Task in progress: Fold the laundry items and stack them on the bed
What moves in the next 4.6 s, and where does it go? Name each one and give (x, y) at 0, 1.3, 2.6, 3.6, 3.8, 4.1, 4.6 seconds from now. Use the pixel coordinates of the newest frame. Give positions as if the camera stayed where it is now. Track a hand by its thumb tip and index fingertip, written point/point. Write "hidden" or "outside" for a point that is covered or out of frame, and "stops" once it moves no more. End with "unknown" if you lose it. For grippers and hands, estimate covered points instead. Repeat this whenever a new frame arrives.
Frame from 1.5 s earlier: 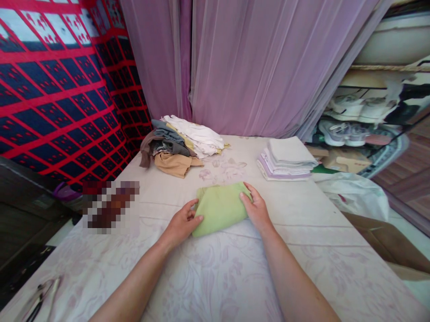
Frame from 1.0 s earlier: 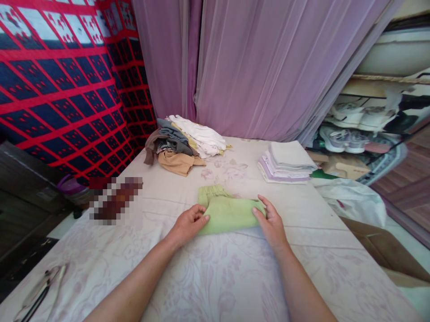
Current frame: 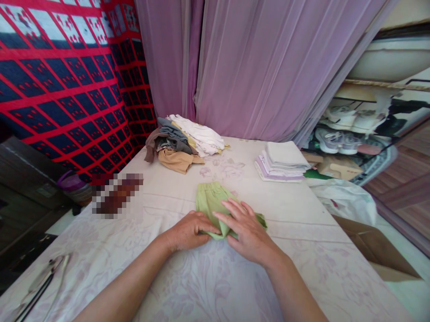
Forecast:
light green shorts: (215, 206) (219, 206) stops
left hand: (212, 237)/(223, 237) (188, 217)/(194, 206) (220, 245)/(233, 234) (221, 246)/(232, 238) (220, 242)/(228, 235) (219, 240)/(227, 235) (219, 234)/(222, 229)
right hand: (232, 232)/(217, 216) (258, 227)/(245, 225) (264, 246)/(250, 237) (267, 255)/(262, 260) (260, 257)/(259, 254) (256, 253)/(248, 248) (257, 241)/(251, 243)

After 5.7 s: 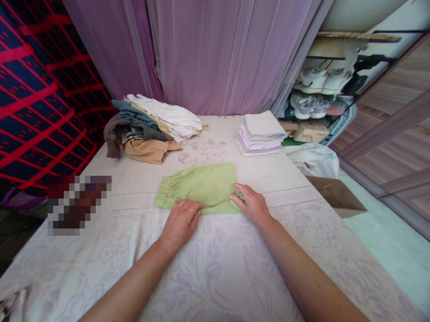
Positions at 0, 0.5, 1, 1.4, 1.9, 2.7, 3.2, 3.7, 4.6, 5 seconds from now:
light green shorts: (202, 188) (202, 187) (201, 186) (200, 186) (200, 186) (201, 194) (195, 196) (187, 197) stops
left hand: (199, 211)/(204, 208) (236, 228)/(236, 208) (236, 225)/(234, 203) (235, 224)/(231, 201) (231, 217)/(232, 200) (229, 209)/(232, 207) (191, 215)/(193, 205) (167, 201)/(162, 196) (164, 194)/(161, 189) (175, 195)/(170, 194)
right hand: (233, 195)/(232, 186) (240, 188)/(235, 183) (238, 195)/(234, 195) (240, 203)/(236, 201) (240, 205)/(232, 202) (243, 185)/(233, 180) (213, 168)/(206, 168) (189, 166)/(183, 158) (209, 167)/(213, 162) (198, 187)/(201, 178)

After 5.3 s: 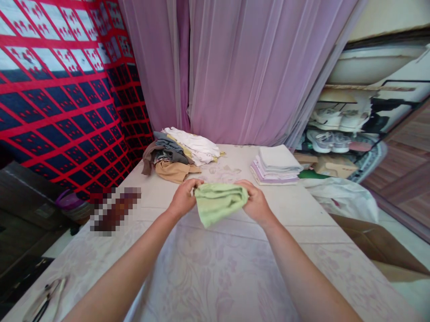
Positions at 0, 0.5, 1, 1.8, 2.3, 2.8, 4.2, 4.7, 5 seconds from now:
light green shorts: (219, 201) (217, 232) (215, 216) (215, 212) (209, 212) (214, 215) (222, 227) (219, 222) (217, 229)
left hand: (202, 196)/(202, 191) (194, 245)/(215, 235) (202, 218)/(205, 228) (206, 201)/(200, 197) (203, 201)/(204, 190) (210, 212)/(211, 204) (199, 209)/(198, 204) (197, 213)/(201, 205) (199, 213)/(200, 208)
right hand: (230, 198)/(227, 193) (233, 253)/(220, 236) (230, 218)/(230, 222) (225, 209)/(223, 199) (215, 219)/(212, 206) (217, 220)/(217, 206) (233, 208)/(233, 205) (207, 233)/(208, 212) (218, 214)/(215, 211)

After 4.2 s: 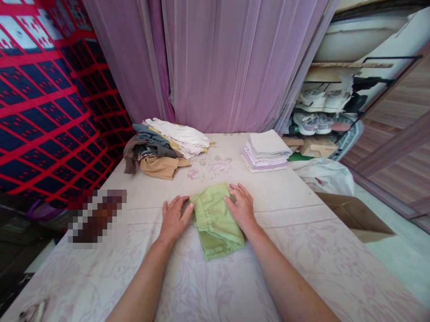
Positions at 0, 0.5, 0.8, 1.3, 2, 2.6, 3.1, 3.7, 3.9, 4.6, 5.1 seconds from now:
light green shorts: (216, 220) (213, 215) (212, 223) (213, 212) (228, 177) (209, 198) (209, 196) (211, 195) (209, 195) (210, 195) (210, 191)
left hand: (191, 206)/(190, 199) (190, 209)/(193, 200) (192, 209)/(193, 204) (213, 213)/(210, 204) (166, 145)/(171, 147) (168, 186)/(161, 182) (159, 195)/(157, 198) (201, 233)/(207, 223) (204, 228)/(207, 222) (200, 214)/(198, 219) (201, 196)/(198, 200)
right hand: (226, 199)/(226, 196) (202, 228)/(201, 207) (211, 208)/(208, 205) (220, 193)/(214, 192) (286, 137)/(274, 134) (243, 181)/(242, 177) (255, 194)/(256, 197) (216, 233)/(212, 224) (213, 233)/(211, 217) (221, 218)/(219, 217) (219, 197)/(222, 198)

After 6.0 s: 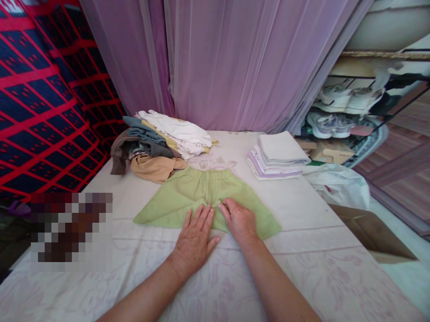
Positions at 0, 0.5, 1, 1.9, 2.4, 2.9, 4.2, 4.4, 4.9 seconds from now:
light green shorts: (208, 197) (207, 197) (208, 199) (207, 199) (207, 200) (206, 198) (202, 203) (201, 203) (190, 202)
left hand: (218, 236)/(215, 210) (217, 234)/(210, 206) (195, 208)/(191, 198) (196, 216)/(191, 209) (193, 222)/(188, 219) (209, 231)/(211, 214) (234, 265)/(235, 233) (235, 266)/(235, 232) (231, 260)/(234, 234)
right hand: (220, 204)/(223, 206) (221, 201)/(224, 203) (220, 208)/(220, 211) (225, 214)/(229, 214) (229, 225)/(234, 236) (232, 226)/(229, 221) (274, 217)/(273, 221) (270, 212)/(271, 215) (236, 215)/(235, 203)

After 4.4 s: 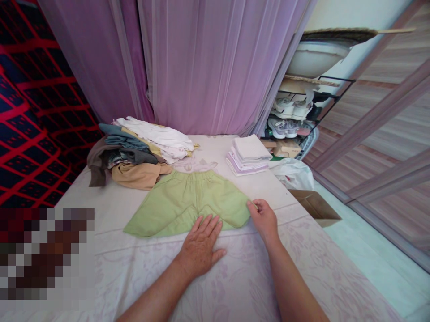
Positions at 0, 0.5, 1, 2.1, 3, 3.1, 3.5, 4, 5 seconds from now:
light green shorts: (191, 204) (182, 204) (181, 202) stops
left hand: (226, 251)/(223, 224) (223, 247)/(223, 225) (208, 227)/(201, 240) (198, 215)/(197, 228) (205, 226)/(212, 223) (206, 226)/(211, 223) (206, 227)/(208, 229) (208, 232)/(212, 222) (204, 223)/(207, 223)
right hand: (249, 202)/(250, 205) (223, 208)/(221, 198) (214, 217)/(208, 215) (210, 224)/(205, 225) (242, 220)/(235, 219) (240, 223)/(234, 221) (236, 230)/(229, 229) (237, 230)/(228, 225) (232, 229)/(226, 222)

